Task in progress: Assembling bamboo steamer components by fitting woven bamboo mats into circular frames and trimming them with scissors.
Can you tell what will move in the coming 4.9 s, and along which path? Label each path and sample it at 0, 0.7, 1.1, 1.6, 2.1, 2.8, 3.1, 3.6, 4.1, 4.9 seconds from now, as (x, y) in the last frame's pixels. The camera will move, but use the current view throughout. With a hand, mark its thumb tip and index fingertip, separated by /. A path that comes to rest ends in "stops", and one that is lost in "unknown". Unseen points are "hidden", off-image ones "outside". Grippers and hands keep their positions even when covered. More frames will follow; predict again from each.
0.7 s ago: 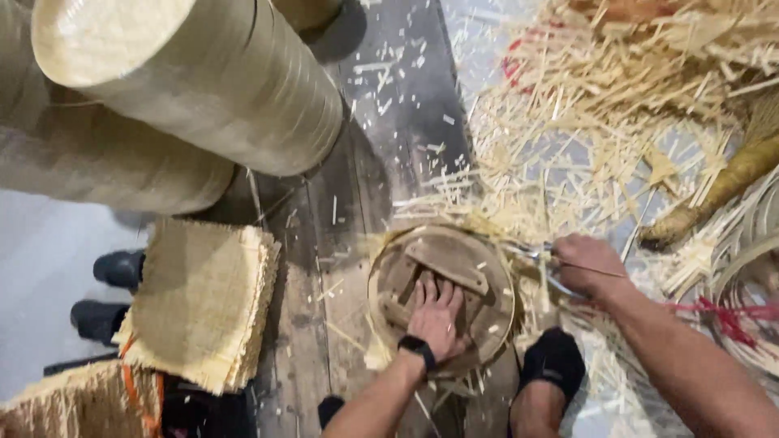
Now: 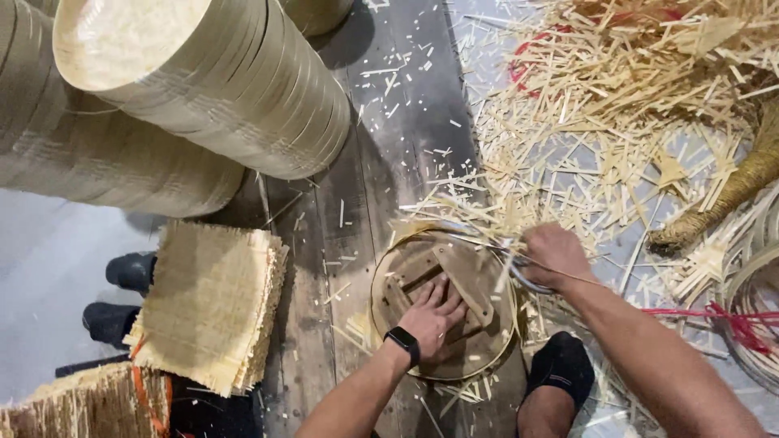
large metal scissors: (509, 253) (531, 259) (529, 252) (541, 259) (527, 256) (519, 254) (507, 251) (590, 236) (595, 252) (595, 252)
round bamboo steamer frame with woven mat: (444, 303) (433, 296) (434, 287) (433, 301) (437, 298) (441, 305) (445, 303) (445, 302) (446, 300) (452, 316)
round wooden mold with handle: (443, 301) (433, 295) (433, 286) (431, 299) (437, 296) (440, 303) (444, 301) (447, 307) (447, 307) (450, 316)
left hand: (442, 341)/(460, 302) (469, 327)/(458, 267) (456, 336)/(467, 282) (482, 307)/(436, 274) (484, 331)/(453, 280) (456, 345)/(462, 296) (448, 366)/(468, 308) (439, 249)/(438, 257) (468, 235)/(449, 235) (380, 290)/(377, 291)
right hand: (521, 264)/(542, 256) (544, 274)/(555, 263) (543, 272)/(551, 258) (553, 273)/(571, 264) (536, 271)/(561, 261) (544, 261)/(552, 262) (523, 257)/(537, 249) (592, 280)/(631, 253) (505, 282)/(509, 288) (521, 312)/(524, 310)

